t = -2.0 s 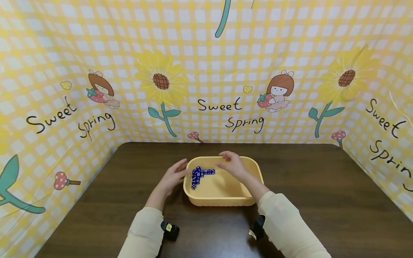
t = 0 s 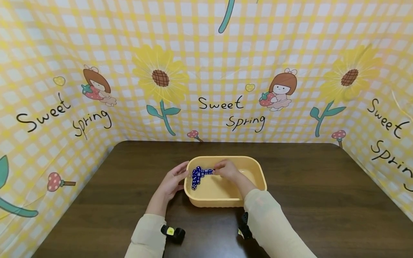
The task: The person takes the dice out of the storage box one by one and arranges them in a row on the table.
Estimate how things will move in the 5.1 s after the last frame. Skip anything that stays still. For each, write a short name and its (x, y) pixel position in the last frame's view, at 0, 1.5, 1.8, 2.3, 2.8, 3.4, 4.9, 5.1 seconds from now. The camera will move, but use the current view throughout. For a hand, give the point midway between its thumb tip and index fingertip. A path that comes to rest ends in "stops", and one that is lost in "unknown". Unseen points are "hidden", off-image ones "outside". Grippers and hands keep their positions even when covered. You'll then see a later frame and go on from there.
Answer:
blue die with white dots: (213, 172) (214, 173) (214, 170) (212, 165) (222, 157) (254, 149) (267, 180) (267, 181)
right hand: (205, 169) (207, 173) (205, 171) (206, 166) (215, 156) (247, 148) (260, 179) (259, 180)

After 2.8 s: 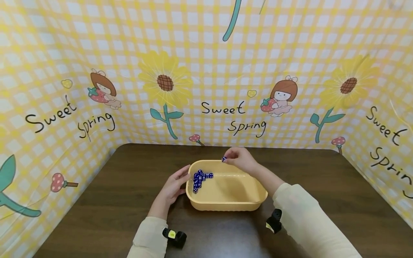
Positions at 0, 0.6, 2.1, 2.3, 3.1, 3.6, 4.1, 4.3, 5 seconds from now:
blue die with white dots: (224, 160) (256, 152) (268, 184) (268, 185) stops
right hand: (217, 160) (249, 152) (261, 183) (260, 184) (260, 186) (261, 184) (264, 172) (261, 164) (239, 153)

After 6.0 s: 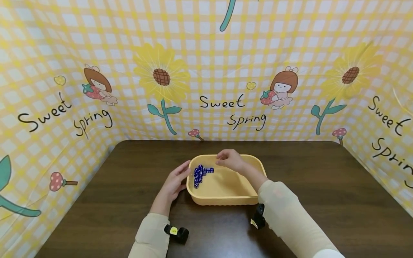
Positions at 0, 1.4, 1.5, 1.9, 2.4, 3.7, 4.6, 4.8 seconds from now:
blue die with white dots: (212, 170) (212, 170) (212, 170) (212, 172) (213, 174) (222, 159) (259, 153) (266, 156)
right hand: (209, 160) (204, 170) (204, 170) (205, 172) (206, 174) (213, 159) (251, 152) (258, 154)

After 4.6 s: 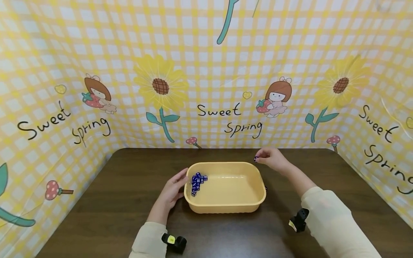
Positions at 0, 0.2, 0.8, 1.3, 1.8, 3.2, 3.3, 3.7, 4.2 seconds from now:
blue die with white dots: (256, 159) (263, 162) (270, 174) (270, 185) (268, 188) stops
right hand: (248, 158) (255, 161) (262, 173) (263, 182) (262, 186) (261, 185) (262, 182) (262, 172) (257, 159)

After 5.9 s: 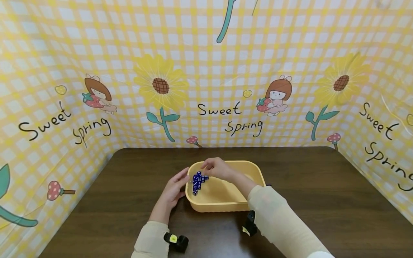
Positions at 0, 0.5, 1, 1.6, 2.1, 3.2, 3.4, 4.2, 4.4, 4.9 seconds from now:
blue die with white dots: (195, 193) (195, 193) (195, 193) (195, 193) (196, 193) (196, 193) (197, 193) (207, 181) (212, 175) (230, 163)
right hand: (196, 171) (189, 182) (188, 189) (188, 191) (189, 192) (191, 194) (191, 194) (201, 180) (206, 175) (223, 163)

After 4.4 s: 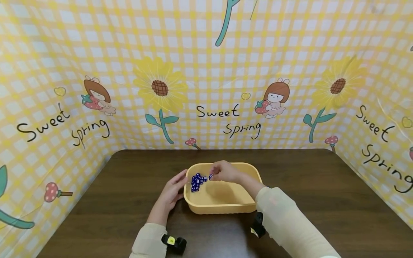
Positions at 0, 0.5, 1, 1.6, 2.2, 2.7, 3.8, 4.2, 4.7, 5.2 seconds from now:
blue die with white dots: (210, 176) (229, 165) (246, 161) (266, 166) (273, 179) (274, 187) (272, 189) stops
right hand: (204, 177) (221, 165) (238, 160) (259, 165) (266, 178) (266, 185) (265, 188) (265, 187) (266, 176) (261, 163)

